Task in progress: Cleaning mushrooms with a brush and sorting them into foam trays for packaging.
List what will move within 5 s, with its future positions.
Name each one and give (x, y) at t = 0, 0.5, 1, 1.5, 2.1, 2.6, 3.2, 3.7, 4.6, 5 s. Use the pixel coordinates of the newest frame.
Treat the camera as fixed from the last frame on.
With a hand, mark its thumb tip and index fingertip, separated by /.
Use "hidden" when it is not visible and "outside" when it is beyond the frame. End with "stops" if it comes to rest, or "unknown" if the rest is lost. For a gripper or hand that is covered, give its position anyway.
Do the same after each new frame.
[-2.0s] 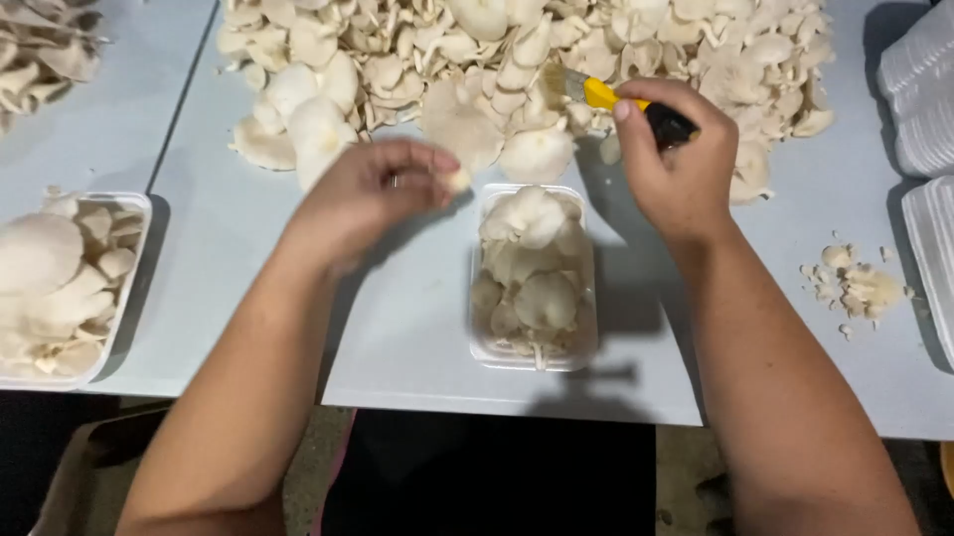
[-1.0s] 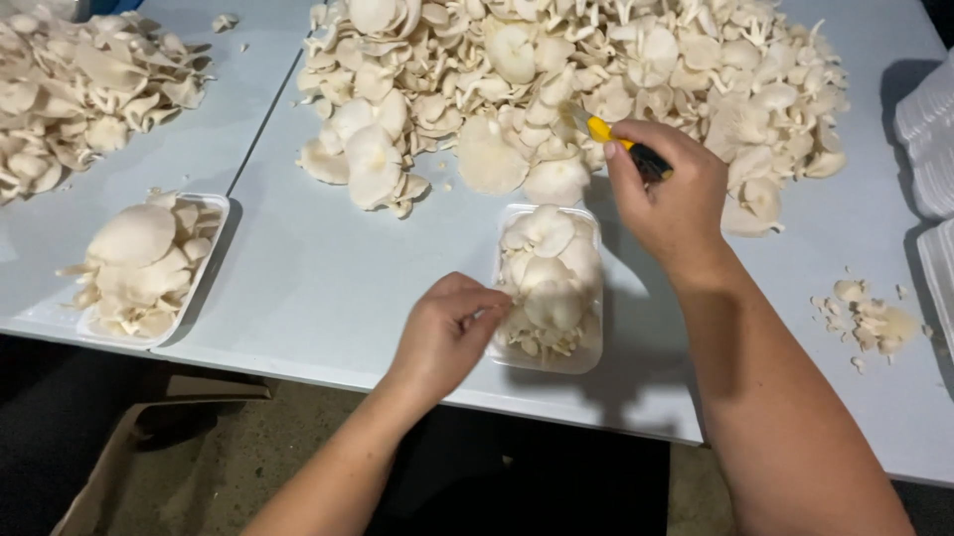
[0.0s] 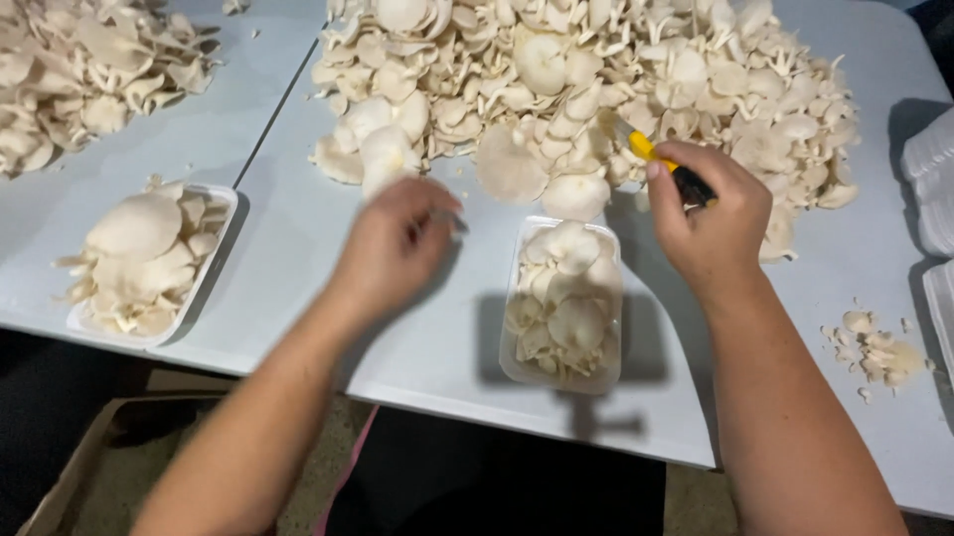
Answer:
yellow and black brush: (650, 152) (643, 156) (635, 162) (627, 167) (614, 169) (598, 183) (582, 189) (585, 197) stops
small white oyster mushroom: hidden hidden hidden (496, 132) (502, 146) (504, 149) (513, 156) (509, 159) (500, 166) (504, 169)
left hand: (436, 216)/(460, 223) (451, 103)/(479, 109) (466, 93)/(469, 98) (485, 138)/(491, 118) (489, 150)/(496, 131) (495, 152)/(494, 138) (512, 191)/(520, 158) (515, 179)/(515, 166) (497, 172)/(505, 160) (493, 173)/(509, 158)
right hand: (656, 163)/(659, 151) (646, 172)/(649, 156) (633, 177)/(635, 163) (645, 173)/(639, 161) (638, 169)/(633, 157) (619, 187)/(616, 174) (598, 197)/(590, 182) (581, 217)/(587, 198) (590, 213)/(590, 198) (591, 212)/(593, 202)

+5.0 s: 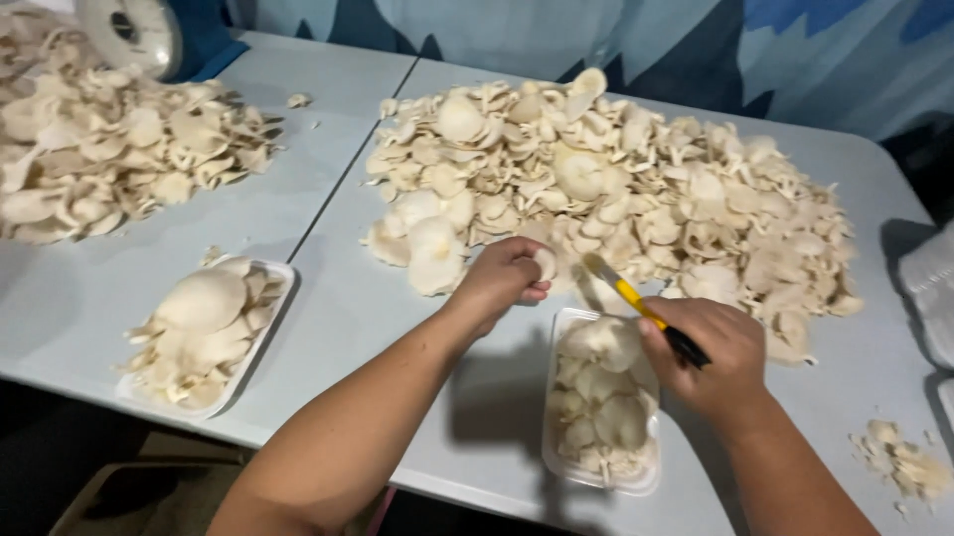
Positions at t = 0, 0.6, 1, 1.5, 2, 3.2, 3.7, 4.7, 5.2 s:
yellow and black brush: (639, 304) (637, 305) (639, 304) (639, 306) (641, 305) (663, 274) (643, 288) (689, 265) (706, 266)
small white oyster mushroom: (544, 265) (543, 265) (540, 263) (539, 264) (536, 261) (545, 255) (547, 251) (557, 260) (581, 297)
left hand: (535, 269)/(548, 255) (532, 270)/(550, 261) (528, 271)/(545, 260) (532, 269)/(541, 257) (532, 267)/(540, 256) (548, 277)/(551, 253) (544, 256)/(546, 237) (541, 259)/(555, 253) (578, 288)/(586, 288)
right hand: (641, 320)/(642, 311) (636, 326)/(641, 311) (638, 327)/(642, 309) (638, 318)/(638, 311) (639, 319)/(641, 309) (680, 290)/(679, 269) (668, 294)/(662, 281) (717, 277)/(708, 261) (707, 284)/(709, 268)

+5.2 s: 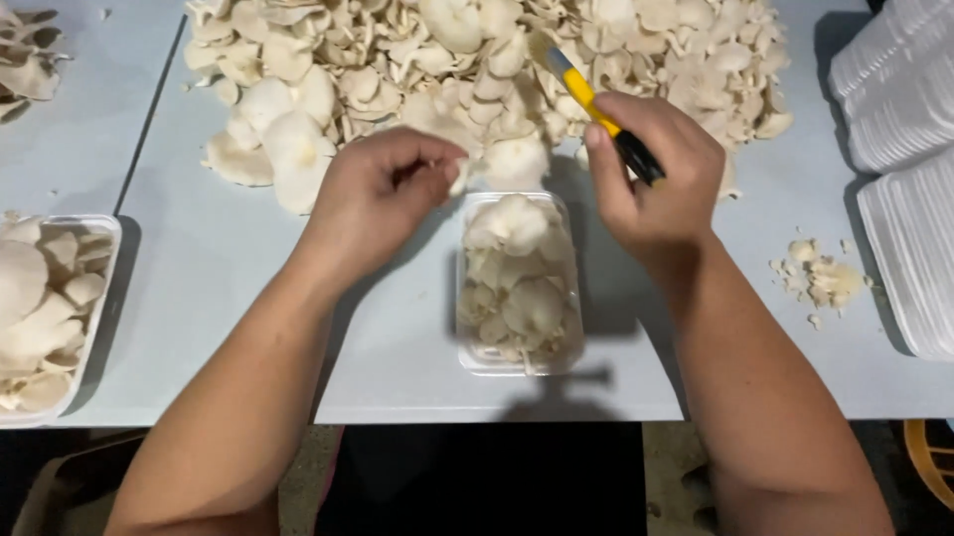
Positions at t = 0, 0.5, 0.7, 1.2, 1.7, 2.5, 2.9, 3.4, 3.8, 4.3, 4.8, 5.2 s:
small white oyster mushroom: (459, 176) (468, 307) (475, 312) (474, 312) (473, 311) (575, 248) hidden hidden hidden hidden hidden hidden
left hand: (452, 165)/(464, 163) (449, 310)/(454, 305) (471, 326)/(476, 305) (477, 331)/(493, 314) (458, 328)/(470, 310) (535, 260)/(572, 256) (561, 213)/(590, 223) (548, 228)/(561, 242) (559, 226)/(562, 241) outside outside (344, 102)/(345, 84)

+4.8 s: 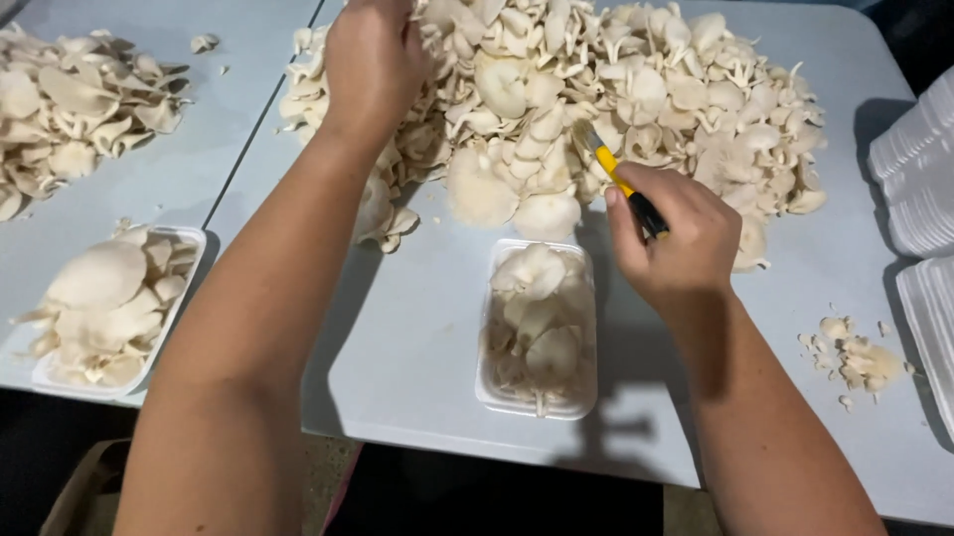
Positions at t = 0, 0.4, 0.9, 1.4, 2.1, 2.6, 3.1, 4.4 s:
yellow and black brush: (616, 171) (609, 173) (610, 175) (605, 179) (592, 180) (575, 192) (575, 192) (600, 178)
small white oyster mushroom: hidden hidden hidden hidden (417, 141) (466, 159) (463, 161) hidden
left hand: (393, 28)/(403, 46) (400, 153)/(402, 138) (409, 189)/(403, 165) (408, 169)/(411, 162) (406, 163)/(403, 136) (457, 196)/(466, 177) (447, 180)/(462, 170) (543, 320)/(561, 292)
right hand: (617, 187)/(618, 174) (606, 188)/(612, 173) (605, 186)/(611, 170) (602, 193)/(604, 174) (613, 187)/(605, 172) (602, 196)/(591, 181) (609, 195)/(597, 183) (604, 195)/(607, 179)

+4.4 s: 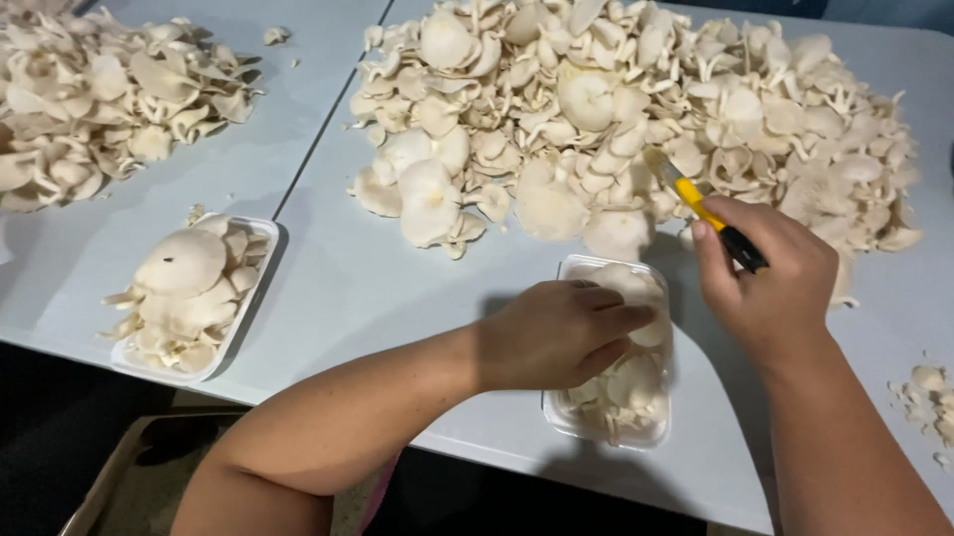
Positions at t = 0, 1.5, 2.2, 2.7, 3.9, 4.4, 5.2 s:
left hand: (629, 346)/(651, 317) (572, 373)/(632, 325) (621, 318)/(628, 320) (573, 354)/(596, 351) (572, 246)/(603, 230) (463, 186)/(473, 173) (482, 185)/(489, 181)

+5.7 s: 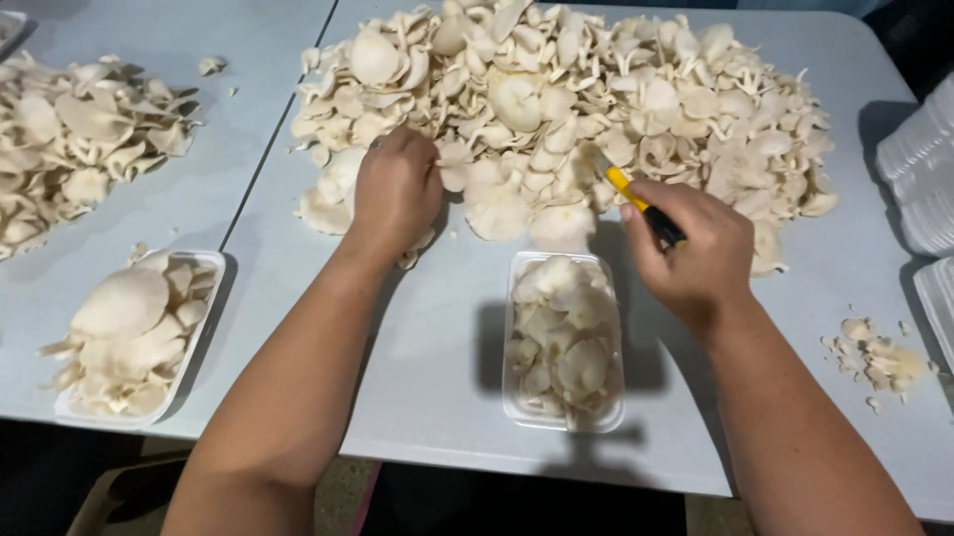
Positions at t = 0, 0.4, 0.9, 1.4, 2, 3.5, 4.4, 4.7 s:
beige oyster mushroom with thin stem: (452, 155) (424, 145) (414, 166) (408, 159) (386, 159) hidden hidden hidden
tiny oyster mushroom: hidden hidden hidden hidden (352, 154) (480, 188) stops
left hand: (435, 166)/(433, 159) (397, 155)/(402, 142) (378, 181)/(402, 180) (399, 176)/(396, 181) (349, 163)/(360, 145) (467, 196)/(482, 178) (483, 197)/(483, 192) (480, 195)/(484, 192)
right hand: (622, 206)/(629, 190) (629, 205)/(630, 189) (629, 207)/(631, 189) (629, 206)/(632, 190) (632, 206)/(633, 189) (671, 196)/(661, 183) (658, 193)/(651, 186) (659, 192)/(650, 187)

